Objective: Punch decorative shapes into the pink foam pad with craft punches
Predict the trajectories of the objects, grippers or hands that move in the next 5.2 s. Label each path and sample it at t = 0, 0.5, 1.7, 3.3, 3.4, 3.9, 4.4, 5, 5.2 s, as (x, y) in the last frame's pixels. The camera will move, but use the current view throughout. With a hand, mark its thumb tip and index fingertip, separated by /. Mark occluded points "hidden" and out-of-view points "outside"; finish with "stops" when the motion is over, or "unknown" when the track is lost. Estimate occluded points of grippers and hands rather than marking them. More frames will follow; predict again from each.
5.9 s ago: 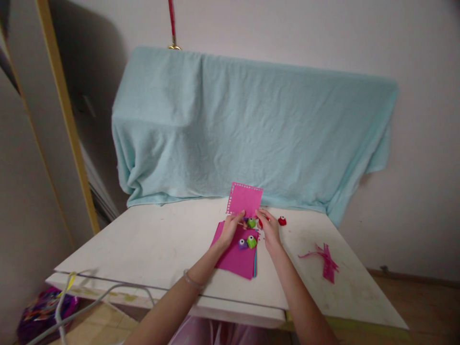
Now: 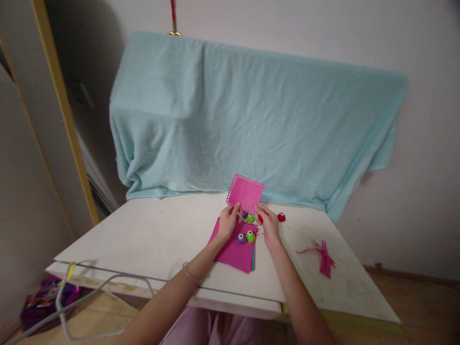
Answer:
pink sheet with punched border: (245, 194) (246, 194) (249, 193) (245, 195) (243, 196) (242, 200) (228, 195) (221, 194) (217, 193)
left hand: (241, 204)/(241, 215) (239, 203)/(241, 217) (237, 204)/(243, 215) (244, 207)/(246, 217) (244, 207)/(245, 219) (247, 210)/(248, 223) (232, 203)/(238, 215) (228, 201)/(235, 213) (226, 201)/(232, 212)

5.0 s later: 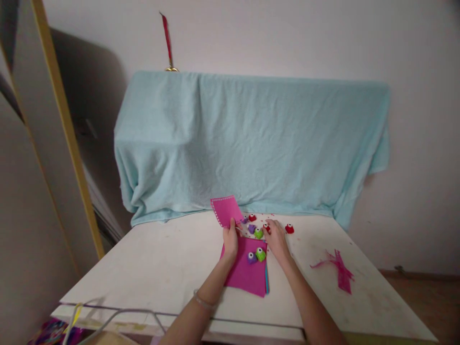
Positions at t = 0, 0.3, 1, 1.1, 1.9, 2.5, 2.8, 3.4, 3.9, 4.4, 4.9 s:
pink sheet with punched border: (226, 211) (222, 211) (235, 214) (237, 212) (237, 210) (241, 209) (242, 208) (242, 209) (244, 210) stops
green craft punch: (258, 233) (258, 233) (264, 227) (263, 220) (256, 223) (255, 225) (252, 227) (252, 227) (254, 227) stops
left hand: (233, 218)/(242, 229) (231, 218)/(239, 228) (248, 223)/(248, 234) (249, 224)/(247, 237) (247, 221)/(245, 234) (247, 222)/(247, 237) (246, 222)/(248, 237) (247, 222)/(248, 238) (247, 223)/(249, 236) stops
right hand: (266, 227)/(264, 222) (259, 228)/(259, 225) (259, 227)/(262, 227) (261, 224)/(263, 223) (257, 228)/(257, 221) (256, 229)/(255, 220) (254, 231)/(254, 223) (254, 228)/(257, 220) (254, 227)/(253, 225) stops

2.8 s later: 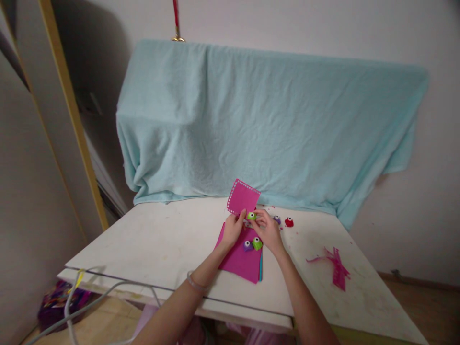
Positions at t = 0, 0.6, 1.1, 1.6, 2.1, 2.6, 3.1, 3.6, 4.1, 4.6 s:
left hand: (245, 211)/(246, 226) (246, 211)/(246, 227) (247, 212)/(248, 226) (248, 213)/(248, 226) (249, 214)/(248, 226) (251, 215)/(249, 228) (250, 215)/(249, 228) (251, 216)/(251, 225) (251, 216)/(248, 229) (260, 224)/(258, 230)

